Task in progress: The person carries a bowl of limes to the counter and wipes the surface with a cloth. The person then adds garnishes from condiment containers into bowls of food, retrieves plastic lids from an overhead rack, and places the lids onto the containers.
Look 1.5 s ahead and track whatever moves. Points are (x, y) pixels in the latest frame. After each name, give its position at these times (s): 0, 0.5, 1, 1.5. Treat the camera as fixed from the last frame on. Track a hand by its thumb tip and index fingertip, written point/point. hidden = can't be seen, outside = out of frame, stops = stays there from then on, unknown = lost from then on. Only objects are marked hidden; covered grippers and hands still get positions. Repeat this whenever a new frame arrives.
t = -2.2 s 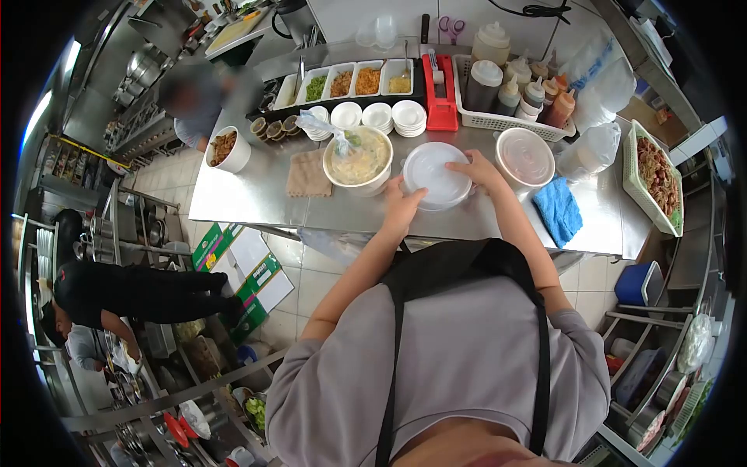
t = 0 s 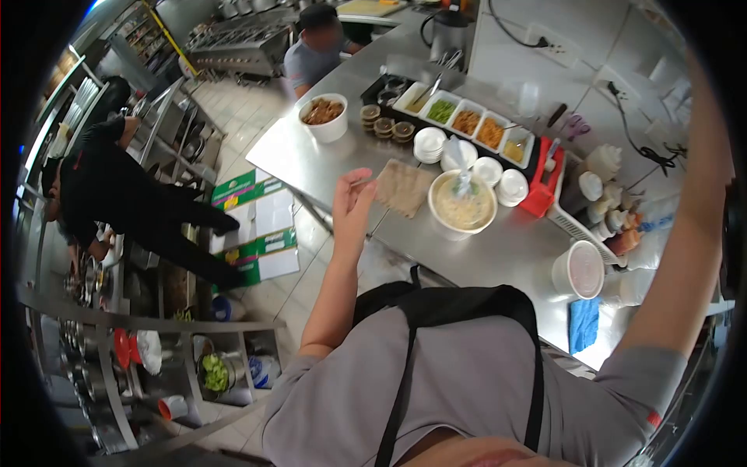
white paper bowl of browned meat: (323, 117) (324, 116) (326, 141) (410, 238)
left hand: (364, 186)/(362, 173) (317, 121)/(322, 128) (307, 146)/(309, 151) (366, 242)/(369, 251)

